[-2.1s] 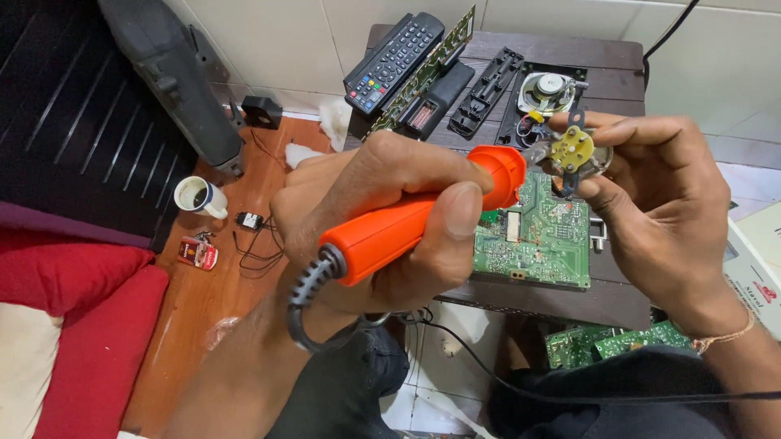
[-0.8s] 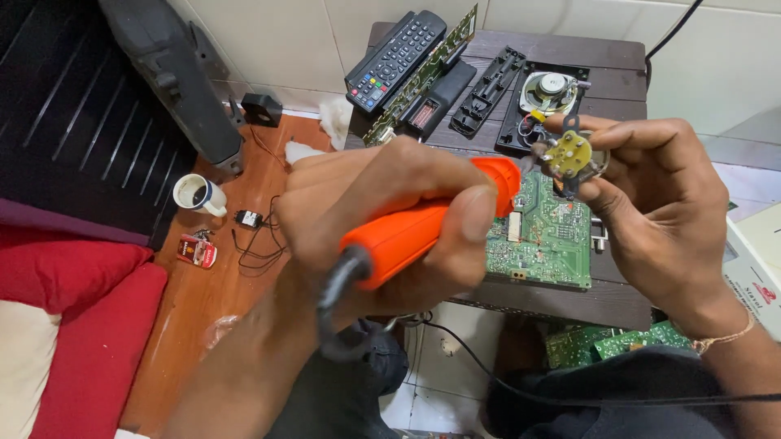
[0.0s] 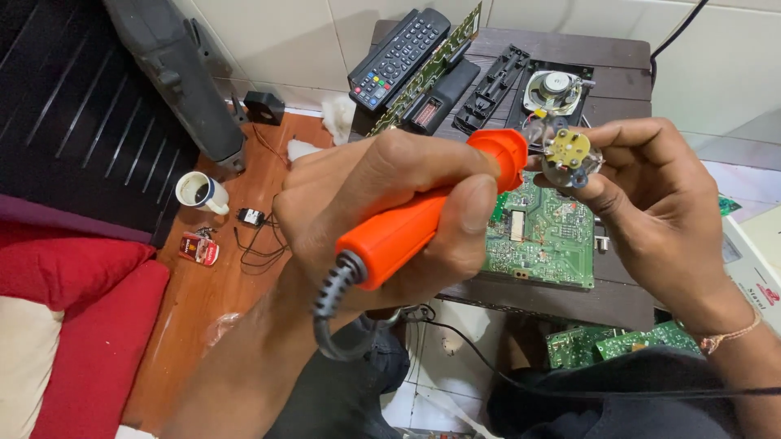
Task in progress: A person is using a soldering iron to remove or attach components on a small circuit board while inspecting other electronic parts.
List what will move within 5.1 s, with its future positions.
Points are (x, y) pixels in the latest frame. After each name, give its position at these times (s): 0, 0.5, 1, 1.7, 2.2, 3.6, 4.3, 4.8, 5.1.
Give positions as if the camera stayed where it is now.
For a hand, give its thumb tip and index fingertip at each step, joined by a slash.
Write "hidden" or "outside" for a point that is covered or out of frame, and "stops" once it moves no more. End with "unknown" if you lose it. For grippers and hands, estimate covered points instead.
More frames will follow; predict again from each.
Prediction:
orange soldering iron: (430, 212) (420, 216) (440, 218) (423, 219) (427, 222) (437, 241) (437, 219) (431, 225) (439, 209)
left hand: (483, 179)/(474, 174) (478, 187)/(467, 179) (478, 181)/(474, 186) (477, 183)/(466, 185) (478, 183)/(469, 192) (489, 198)/(477, 206) (482, 182)/(475, 186) (483, 186)/(472, 194) (485, 182)/(480, 179)
right hand: (579, 192)/(591, 140) (574, 191)/(594, 144) (570, 195)/(597, 147) (571, 195)/(602, 153) (568, 196)/(598, 152) (563, 196)/(590, 151) (566, 195)/(589, 149) stops

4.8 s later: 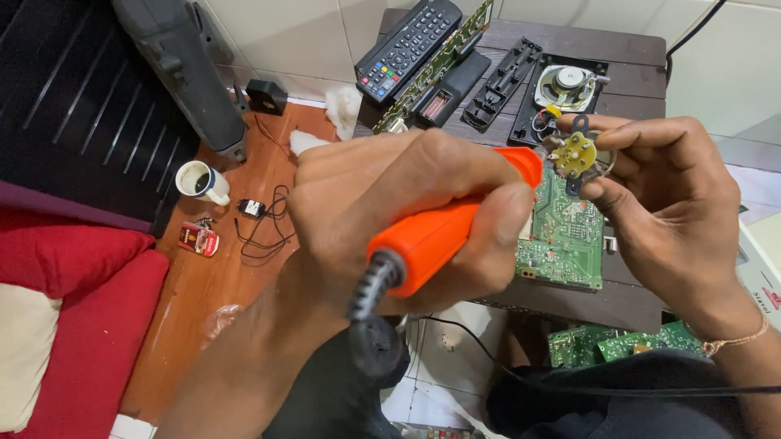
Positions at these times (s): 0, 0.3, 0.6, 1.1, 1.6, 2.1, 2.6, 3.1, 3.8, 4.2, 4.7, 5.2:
orange soldering iron: (449, 226) (459, 208) (458, 210) (481, 190) (462, 193) (458, 184) (454, 187) (482, 204) (445, 198) (462, 179) (484, 162) (496, 186)
small metal component with round yellow board: (577, 155) (572, 155) (570, 151) (564, 148) (564, 148) (566, 150) (566, 152) (567, 152) (569, 149) (572, 148) (566, 157) (562, 165)
left hand: (506, 185)/(497, 195) (508, 181)/(505, 178) (510, 178)/(503, 176) (516, 158)/(508, 158) (510, 167)/(504, 169) (503, 156)/(496, 164) (501, 159)/(498, 165) (530, 171)/(517, 174) (496, 164)/(493, 172) (509, 126)/(493, 124) (519, 131)/(522, 129) (523, 159)/(534, 150)
right hand: (580, 192)/(610, 144) (577, 194)/(603, 142) (578, 186)/(600, 140) (574, 178)/(585, 134) (572, 179)/(580, 136) (575, 184)/(593, 141) (575, 183)/(597, 146) (577, 183)/(595, 145) (578, 184)/(592, 141) (588, 180)/(590, 140) (576, 191)/(593, 146) (573, 199)/(591, 156)

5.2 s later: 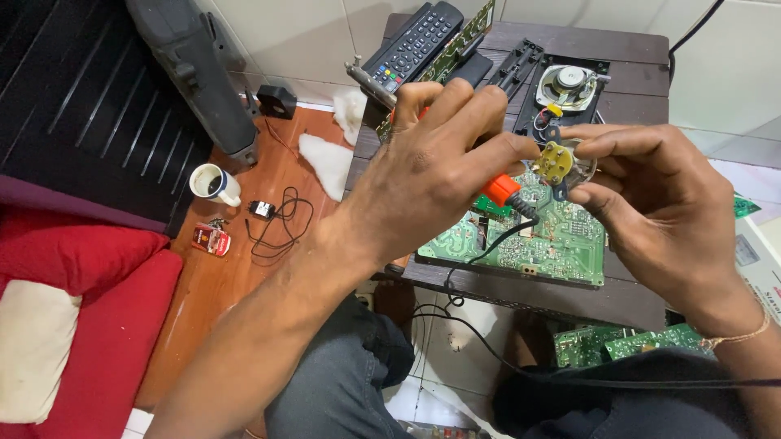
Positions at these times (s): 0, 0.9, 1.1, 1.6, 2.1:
orange soldering iron: (492, 184) (476, 186) (478, 184) (478, 187) (483, 192)
left hand: (518, 157)/(528, 148) (504, 162)/(511, 154) (506, 164)/(512, 154) (506, 170)/(510, 165) (523, 176)/(517, 162)

